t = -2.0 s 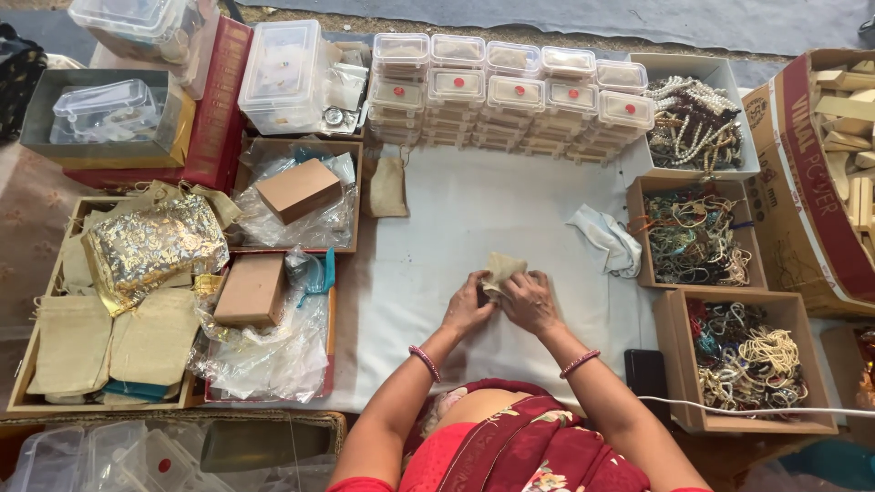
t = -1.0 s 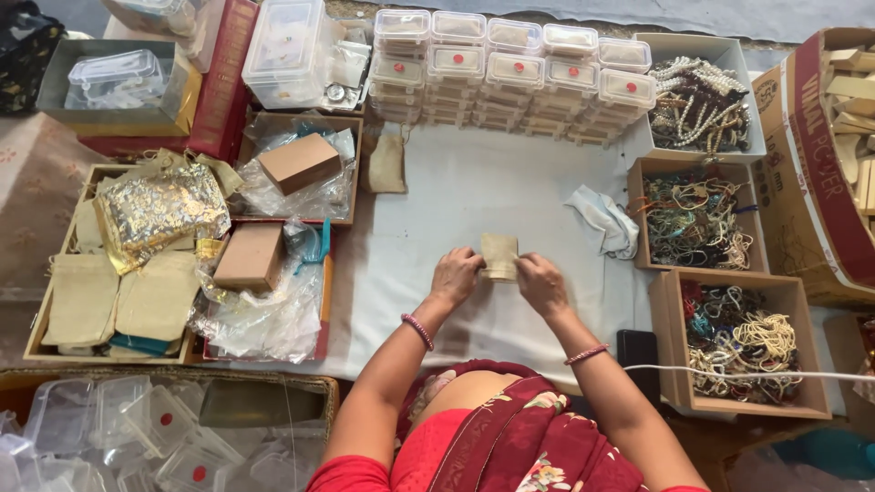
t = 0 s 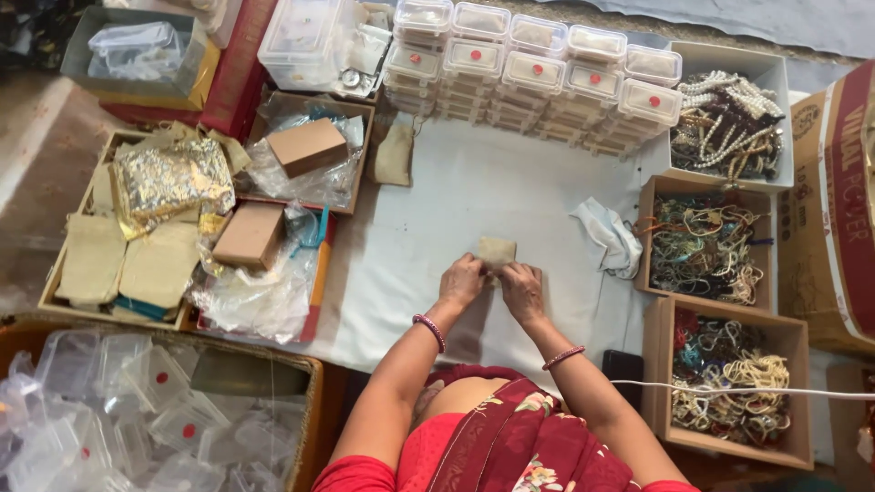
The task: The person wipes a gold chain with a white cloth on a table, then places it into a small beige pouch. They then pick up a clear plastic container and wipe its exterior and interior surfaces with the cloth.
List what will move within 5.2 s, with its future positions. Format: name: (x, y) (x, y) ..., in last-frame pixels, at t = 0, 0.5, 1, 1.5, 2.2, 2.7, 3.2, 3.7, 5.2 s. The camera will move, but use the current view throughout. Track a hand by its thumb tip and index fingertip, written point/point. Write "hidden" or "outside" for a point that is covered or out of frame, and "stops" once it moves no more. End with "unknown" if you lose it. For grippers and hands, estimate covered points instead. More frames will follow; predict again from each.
small beige fabric pouch: (496, 253) (485, 250) (480, 265) (484, 264) (469, 279) (469, 278) (475, 281) (492, 267) (570, 283)
white wiping cloth: (608, 236) (608, 236) (608, 236) (608, 236) (608, 236) (608, 236) (608, 236) (608, 236) (525, 241)
left hand: (487, 276)/(485, 269) (474, 286)/(478, 268) (477, 284)/(480, 272) (486, 266)/(480, 263) (465, 286)/(463, 283) (468, 270)/(463, 265) (477, 288)/(472, 269) (460, 287)/(458, 280) (483, 301)/(494, 275)
right hand: (499, 275)/(497, 272) (495, 281)/(488, 266) (491, 281)/(487, 273) (491, 269)/(493, 265) (480, 289)/(480, 285) (479, 275)/(476, 259) (475, 293)/(481, 267) (503, 278)/(501, 269) (530, 263)/(531, 247)

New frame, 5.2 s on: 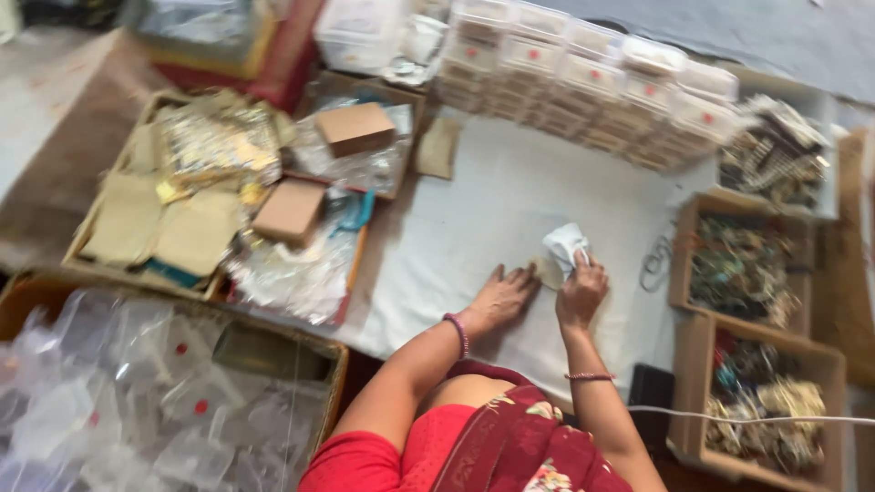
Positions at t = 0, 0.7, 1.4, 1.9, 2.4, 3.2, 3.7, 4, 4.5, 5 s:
white wiping cloth: (567, 247) (516, 245) (520, 254) (581, 262) (557, 256) (535, 252) (517, 260) (538, 250) (544, 252) (519, 241)
small clear plastic container with hinged lid: hidden hidden (263, 454) (365, 258) (516, 281) (504, 271) (504, 272) (508, 268) (511, 268) (503, 267)
left hand: (523, 303)/(538, 278) (226, 334)/(194, 328) (263, 425)/(219, 434) (390, 277)/(354, 240) (510, 314)/(513, 242) (501, 294)/(486, 235) stops
right hand: (575, 270)/(577, 253) (526, 269)/(521, 257) (530, 279)/(524, 264) (582, 283)/(582, 269) (560, 278)/(563, 260) (521, 276)/(523, 260) (516, 301)/(503, 280) (538, 277)/(531, 260) (542, 280)/(538, 258) (518, 275)/(510, 254)

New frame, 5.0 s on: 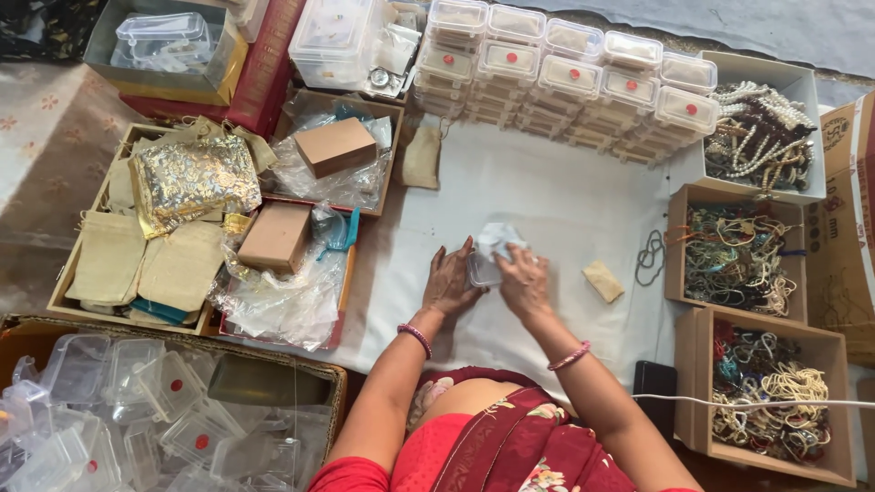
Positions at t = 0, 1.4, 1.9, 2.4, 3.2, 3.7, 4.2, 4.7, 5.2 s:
white wiping cloth: (500, 241) (528, 257) (492, 247) (507, 236) (519, 253) (512, 260) (495, 247) (537, 273) (517, 221)
right hand: (504, 274)/(494, 254) (533, 289)/(523, 270) (488, 275)/(479, 254) (520, 264)/(508, 251) (532, 281)/(516, 267) (518, 295)/(508, 281) (505, 271)/(491, 252) (522, 297)/(531, 284) (500, 244)/(507, 226)

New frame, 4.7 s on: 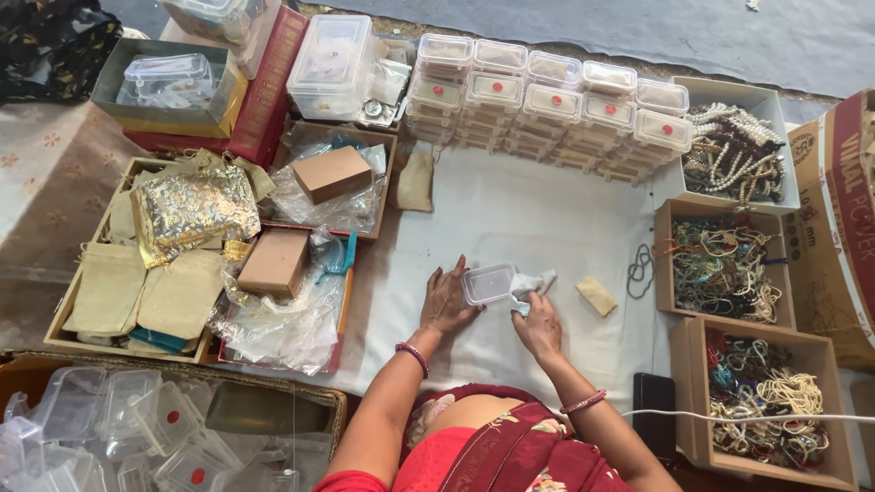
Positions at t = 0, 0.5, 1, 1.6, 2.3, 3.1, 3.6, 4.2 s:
white wiping cloth: (529, 287) (507, 238) (488, 238) (495, 237) (493, 256) (467, 259) (464, 254) (494, 255)
right hand: (516, 312)/(524, 298) (491, 260)/(497, 242) (492, 268)/(486, 255) (488, 267)/(489, 255) (524, 266)/(505, 268) (472, 264)/(468, 254) (470, 266)/(467, 248) (505, 255)/(492, 239)

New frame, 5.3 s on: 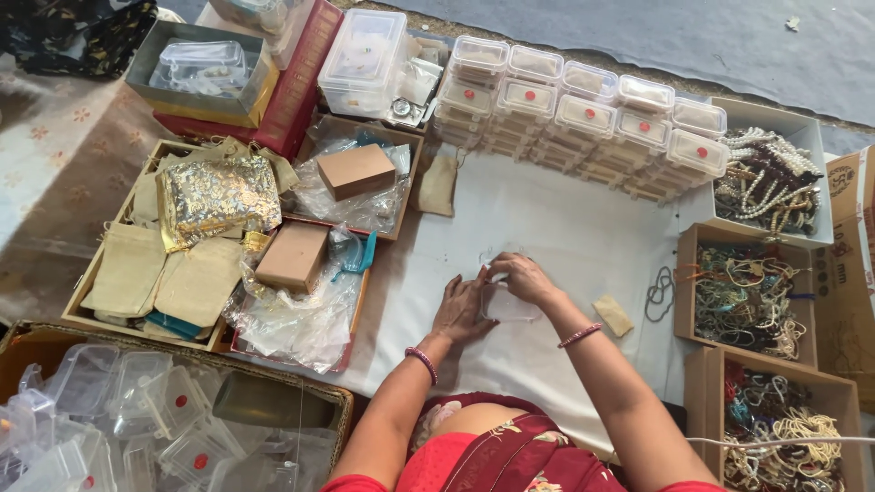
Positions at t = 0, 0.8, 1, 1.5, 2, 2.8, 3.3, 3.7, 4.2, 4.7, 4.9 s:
white wiping cloth: (496, 273) (508, 262) (504, 267) (494, 280) (489, 295) (490, 297) (505, 310) (493, 299) (496, 308) (499, 316) (491, 313)
left hand: (495, 325)/(480, 265) (494, 325)/(483, 268) (493, 324)/(484, 268) (493, 324)/(481, 266) (494, 323)/(478, 263) (491, 324)/(481, 264) (494, 325)/(485, 267) (494, 323)/(487, 267) (495, 324)/(487, 269) (492, 323)/(490, 275) (492, 323)/(491, 289)
right hand: (505, 278)/(490, 273) (508, 266)/(506, 263) (518, 267)/(518, 265) (492, 286)/(489, 272) (500, 301)/(493, 295) (496, 305)/(487, 296) (515, 304)/(511, 301) (501, 313)/(489, 310) (517, 301)/(518, 298) (505, 312)/(513, 309) (497, 310)/(500, 303)

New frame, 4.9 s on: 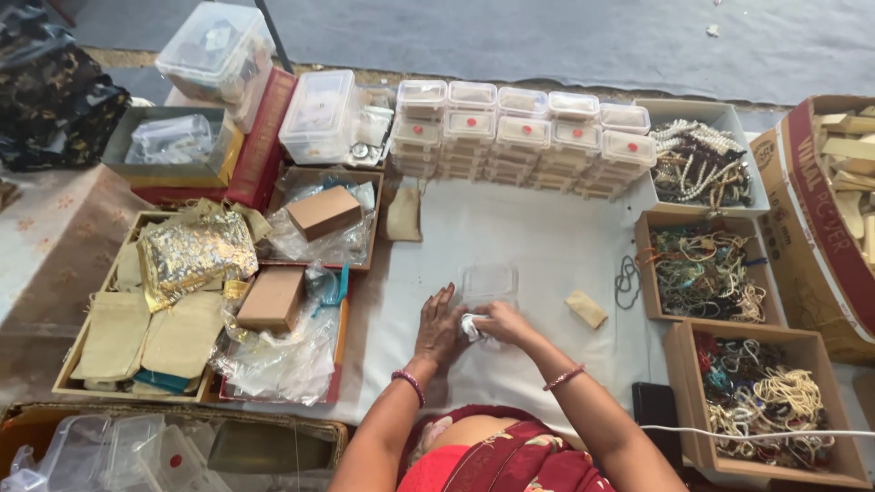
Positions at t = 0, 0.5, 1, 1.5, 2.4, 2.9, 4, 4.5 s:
white wiping cloth: (472, 327) (534, 264) (496, 293) (486, 284) (483, 287) (476, 302) (515, 294) (517, 294)
small clear plastic container with hinged lid: (489, 297) (503, 298) (489, 310) (479, 311) (473, 308) (485, 303) stops
left hand: (473, 336)/(466, 303) (458, 276)/(475, 287) (449, 292)/(473, 294) (447, 292)/(470, 294) (449, 293)/(469, 295) (447, 293)/(471, 297) (457, 286)/(468, 289) (456, 286)/(468, 289)
right hand: (476, 323)/(479, 317) (538, 271)/(534, 257) (495, 294)/(490, 278) (487, 288)/(476, 272) (475, 305)/(463, 285) (478, 323)/(461, 306) (512, 316)/(505, 311) (500, 314)/(496, 304)

